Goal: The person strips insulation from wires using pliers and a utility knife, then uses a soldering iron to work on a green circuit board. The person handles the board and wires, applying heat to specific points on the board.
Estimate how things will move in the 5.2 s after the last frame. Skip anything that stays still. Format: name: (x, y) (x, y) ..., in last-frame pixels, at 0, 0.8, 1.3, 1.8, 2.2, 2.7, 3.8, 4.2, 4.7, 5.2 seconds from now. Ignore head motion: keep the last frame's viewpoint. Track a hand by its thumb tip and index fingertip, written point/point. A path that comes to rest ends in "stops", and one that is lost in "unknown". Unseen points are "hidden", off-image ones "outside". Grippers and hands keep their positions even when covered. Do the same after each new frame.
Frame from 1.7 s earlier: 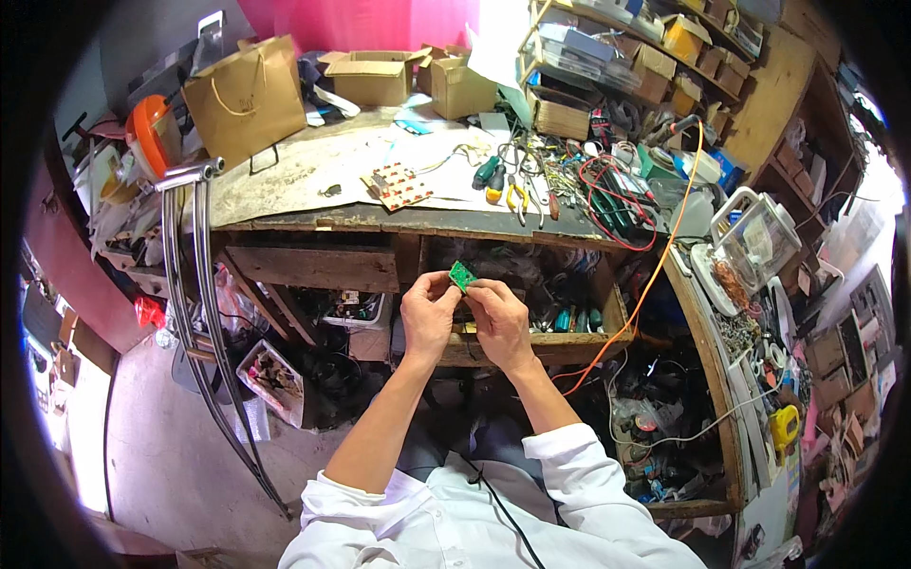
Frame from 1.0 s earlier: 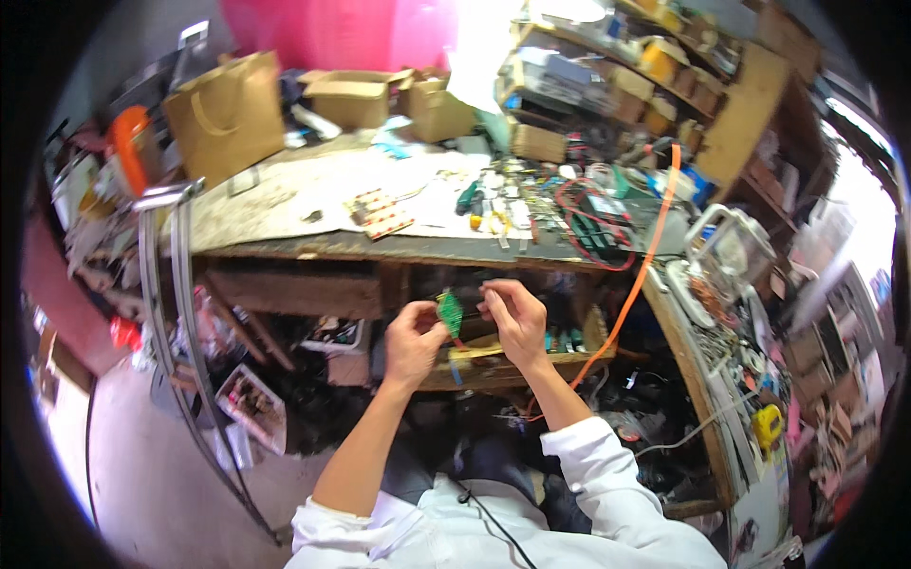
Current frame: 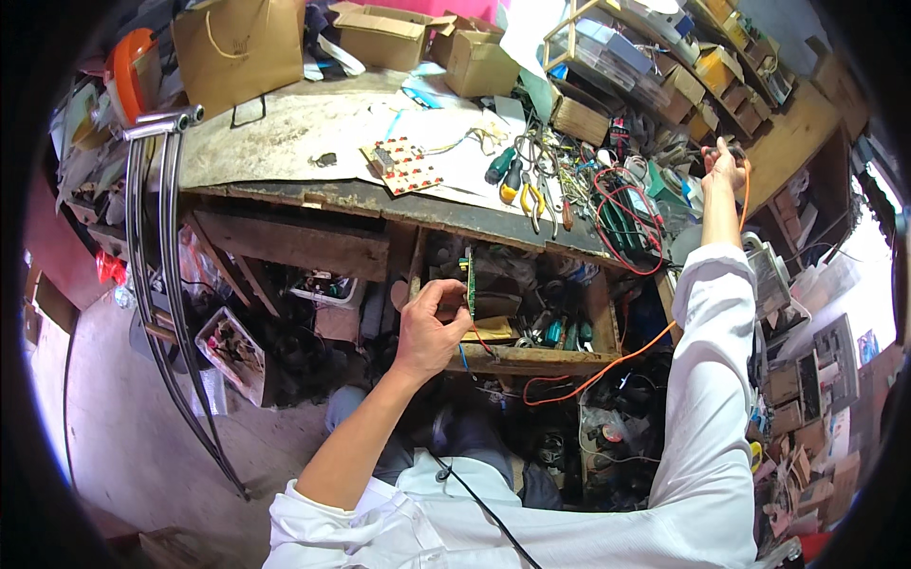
green circuit board with wires: (470, 280) (472, 292) (422, 319) (422, 319) (422, 321) (435, 322) (427, 323) stops
gray and orange soldering iron: (716, 149) (660, 288) (537, 406) (506, 421) (502, 416) (524, 409) (501, 428) (499, 435) (481, 452) (499, 418)
left hand: (466, 310)/(465, 291) (463, 322)/(460, 303) (404, 340)/(400, 321) (404, 339)/(401, 322) (408, 336)/(404, 320) (429, 322)/(426, 314) (417, 342)/(411, 327) (416, 343)/(409, 329) (413, 345)/(409, 330) (398, 341)/(406, 334)
right hand: (720, 138)/(733, 152) (698, 314)/(683, 287) (568, 393)/(557, 373) (526, 413)/(522, 396) (523, 408)/(519, 392) (549, 403)/(543, 386) (514, 427)/(516, 411) (507, 437)/(508, 421) (482, 458)/(481, 450) (506, 426)/(509, 407)

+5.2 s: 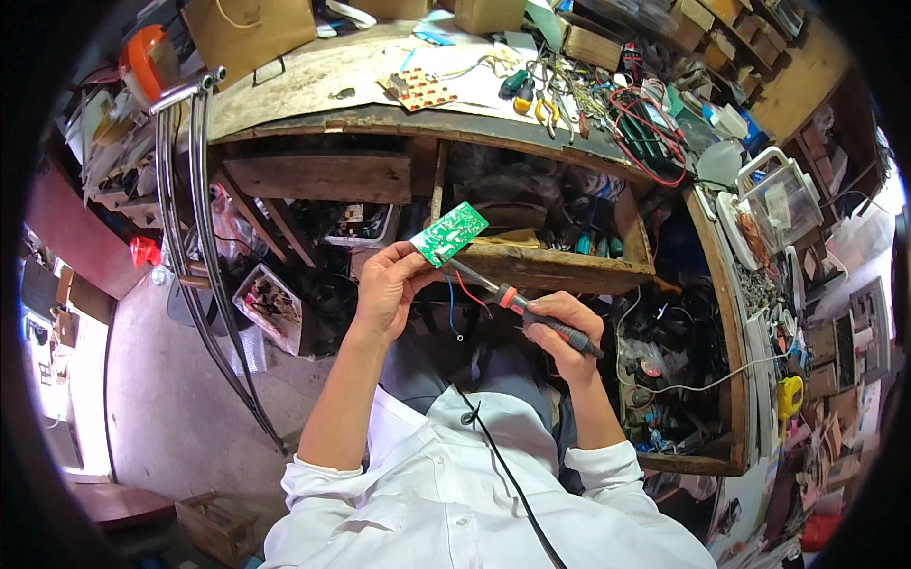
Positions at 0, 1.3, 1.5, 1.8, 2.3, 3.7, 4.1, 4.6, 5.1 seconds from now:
right hand: (531, 333)/(533, 310) (531, 328)/(531, 305) (533, 328)/(531, 307) (531, 329)/(530, 310) (534, 327)/(530, 307) (546, 304)/(537, 287) (546, 304)/(536, 284) (546, 304)/(537, 283) (543, 312)/(538, 291)

